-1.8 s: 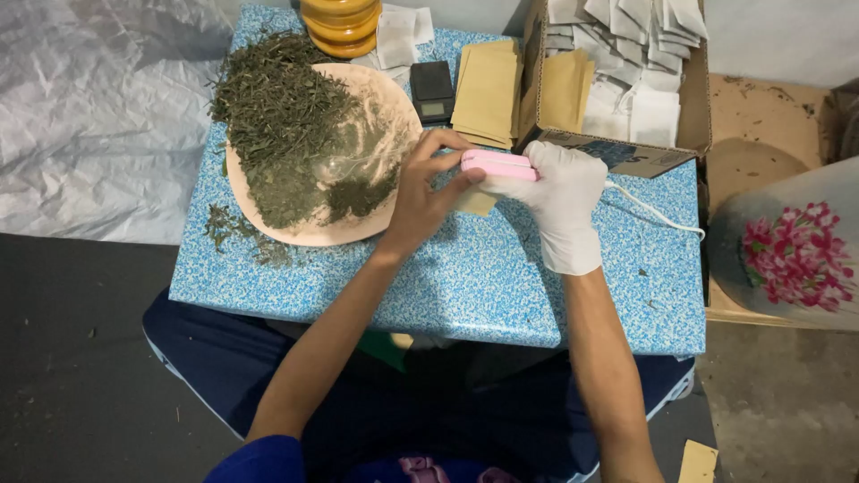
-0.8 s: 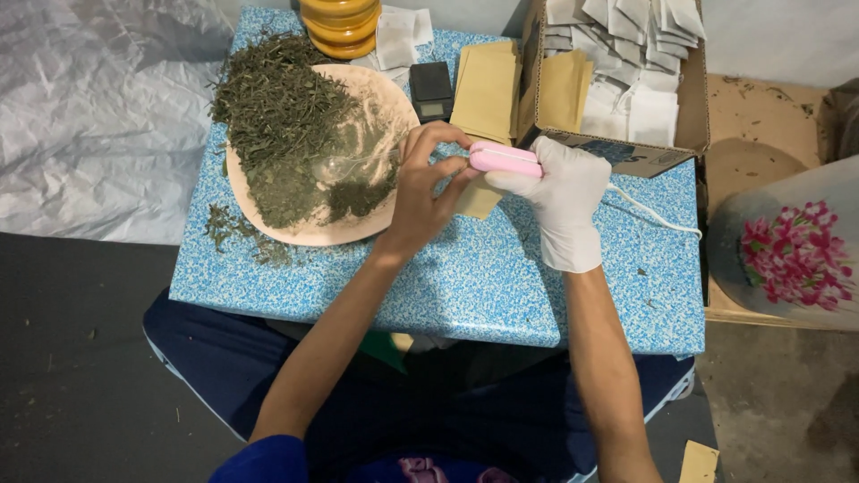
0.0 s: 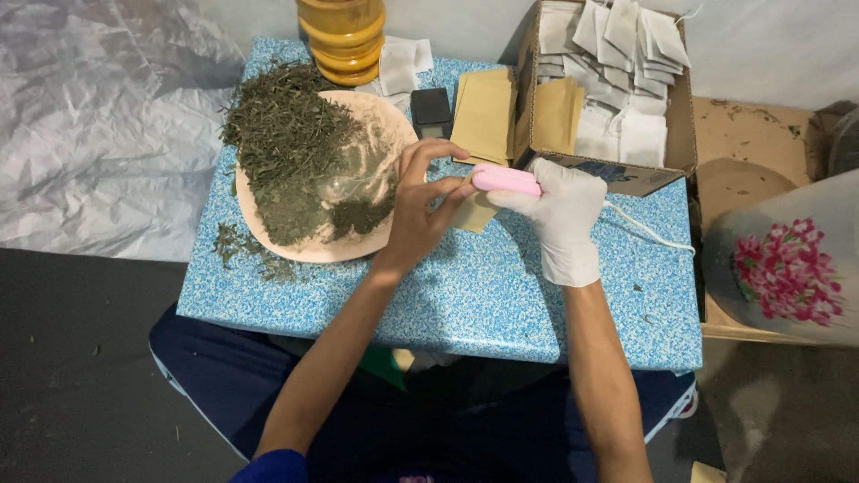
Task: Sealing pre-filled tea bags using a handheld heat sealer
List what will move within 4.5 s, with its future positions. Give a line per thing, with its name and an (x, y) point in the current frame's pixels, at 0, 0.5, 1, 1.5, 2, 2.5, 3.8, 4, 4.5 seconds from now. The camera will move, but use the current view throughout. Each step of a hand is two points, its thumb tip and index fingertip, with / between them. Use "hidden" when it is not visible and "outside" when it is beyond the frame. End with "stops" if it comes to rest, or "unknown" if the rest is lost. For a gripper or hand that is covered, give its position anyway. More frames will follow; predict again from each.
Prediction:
pink handheld heat sealer: (514, 181) (515, 181) (519, 180) (525, 181) (533, 178) (539, 177) (574, 173) (567, 174) (528, 180)
tan paper sachet: (474, 208) (469, 206) (466, 200) (465, 194) (466, 190) (466, 190) (450, 180) (454, 183) (470, 194)
left hand: (476, 184)/(472, 190) (472, 181)/(468, 187) (466, 178)/(466, 181) (459, 174)/(458, 182) (456, 174)/(455, 184) (453, 172)/(453, 181) (428, 162)/(429, 177) (434, 165)/(434, 179) (458, 178)/(451, 191)
right hand: (483, 197)/(536, 192) (487, 198)/(540, 194) (492, 196)/(545, 195) (497, 195)/(551, 197) (503, 192)/(556, 192) (508, 190)/(561, 191) (534, 193)/(577, 172) (539, 195)/(579, 176) (498, 202)/(542, 183)

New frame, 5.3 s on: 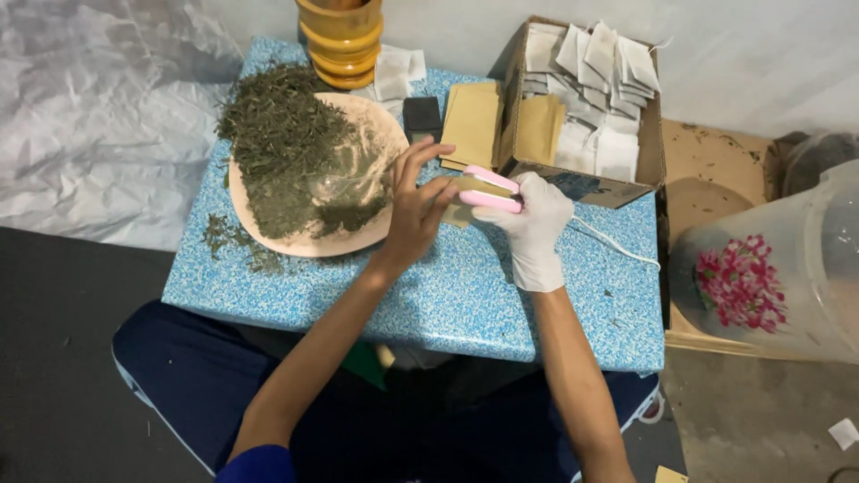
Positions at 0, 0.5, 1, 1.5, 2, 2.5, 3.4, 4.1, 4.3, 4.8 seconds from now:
pink handheld heat sealer: (499, 192) (498, 191) (486, 187) (486, 191) (481, 207) stops
left hand: (455, 184)/(460, 187) (450, 185)/(453, 194) (440, 184)/(456, 180) (451, 190)/(464, 178) (473, 223)/(458, 191) (484, 223)/(449, 211) (484, 217)/(453, 209) stops
right hand: (472, 215)/(512, 193) (466, 214)/(515, 191) (457, 211)/(509, 189) (467, 214)/(511, 193) (459, 238)/(501, 204) (460, 225)/(498, 202) (461, 213)/(496, 200) (475, 208)/(499, 202) (478, 213)/(497, 197) (499, 199)/(497, 197)

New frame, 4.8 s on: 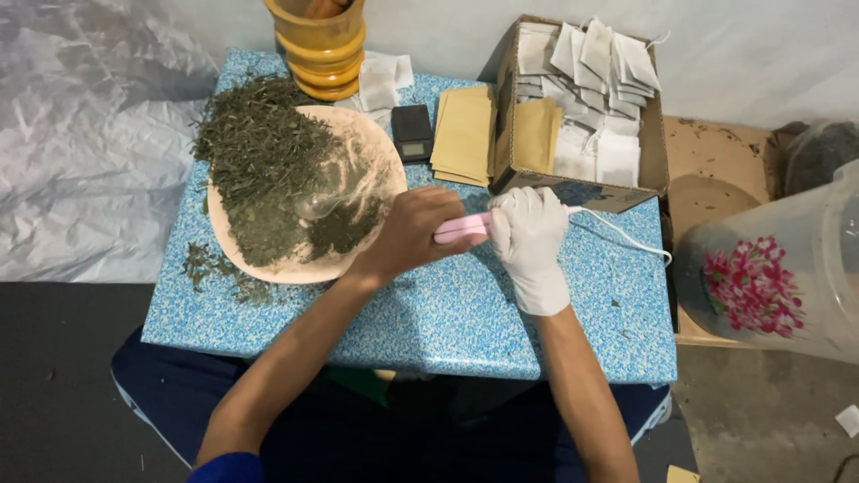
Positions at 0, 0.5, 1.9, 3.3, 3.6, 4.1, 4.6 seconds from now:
pink handheld heat sealer: (472, 227) (475, 232) (493, 214) (500, 211) (501, 211) (504, 210) (510, 208)
left hand: (486, 239)/(453, 230) (489, 247)/(456, 232) (479, 223)/(465, 225) stops
right hand: (498, 216)/(494, 212) (504, 210)/(505, 219) (526, 201)/(518, 214) (530, 200)/(525, 210) (533, 199)/(525, 208) (532, 198)/(529, 209) (539, 197)/(534, 209)

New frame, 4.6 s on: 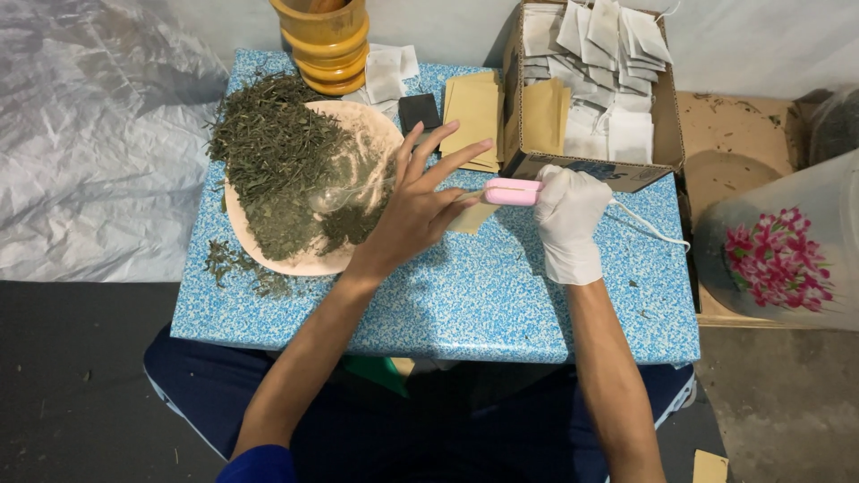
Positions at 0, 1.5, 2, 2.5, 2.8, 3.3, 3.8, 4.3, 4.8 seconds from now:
pink handheld heat sealer: (521, 192) (570, 167) (544, 165) (522, 177) (522, 176) (522, 174) (532, 171) (517, 184) (512, 189)
tan paper sachet: (472, 213) (456, 188) (446, 188) (445, 188) (446, 188) (448, 189) (460, 197) (463, 213) (465, 218)
left hand: (487, 201)/(474, 204) (456, 192)/(447, 185) (444, 171)/(439, 182) (442, 170)/(437, 181) (443, 171)/(436, 183) (446, 171)/(437, 185) (458, 182)/(453, 185) (470, 196)/(464, 199) (471, 198)/(470, 197)
right hand: (551, 179)/(546, 192) (618, 159)/(591, 177) (563, 165)/(554, 176) (487, 207)/(529, 171) (482, 200)/(524, 169) (485, 197)/(526, 174) (497, 192)/(540, 171) (485, 211)/(521, 181) (481, 215)/(519, 183)

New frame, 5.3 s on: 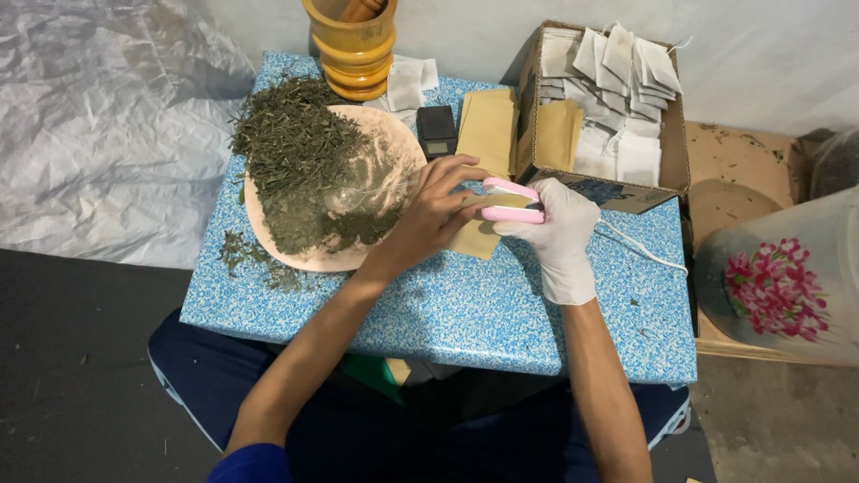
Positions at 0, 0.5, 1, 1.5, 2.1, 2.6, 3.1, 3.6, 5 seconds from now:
pink handheld heat sealer: (519, 204) (518, 203) (517, 204) (516, 206) (502, 219) (498, 223) (494, 221) (498, 219) (513, 212)
tan paper sachet: (479, 229) (479, 226) (487, 228) (482, 225) (476, 240) (471, 252) (477, 244) (479, 241) (484, 229)
left hand: (484, 206)/(488, 205) (478, 197)/(474, 204) (485, 211)/(479, 211) (486, 211)/(482, 207) (495, 241)/(477, 213) (496, 239)/(470, 228) (497, 236)/(472, 226) (500, 234)/(475, 224) (505, 223)/(499, 221)
right hand: (489, 228)/(530, 201) (489, 228)/(530, 205) (489, 226)/(531, 201) (484, 229)/(529, 204) (477, 245)/(514, 214) (474, 239)/(512, 222) (519, 214)/(523, 212) (506, 227)/(527, 216) (534, 212)/(539, 209)

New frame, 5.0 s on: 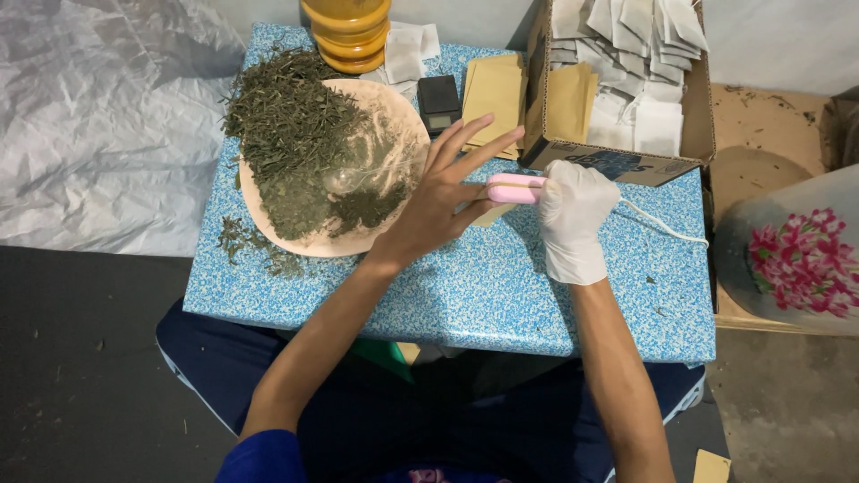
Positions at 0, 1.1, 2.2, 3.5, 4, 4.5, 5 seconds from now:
pink handheld heat sealer: (522, 189) (539, 184) (572, 171) (512, 223) stops
tan paper sachet: (491, 209) (489, 201) (476, 184) (467, 199) (462, 215) (493, 187) (484, 204)
left hand: (513, 202)/(507, 200) (512, 196)/(501, 198) (477, 178)/(464, 190) (462, 168)/(463, 133) (474, 187)/(483, 153) (465, 177)/(489, 161) (489, 195)/(478, 196)
right hand: (545, 189)/(550, 185) (555, 180)/(562, 184) (593, 154)/(585, 172) (500, 175)/(515, 133) (493, 188)/(492, 169) (540, 160)/(538, 159) (507, 180)/(512, 173)

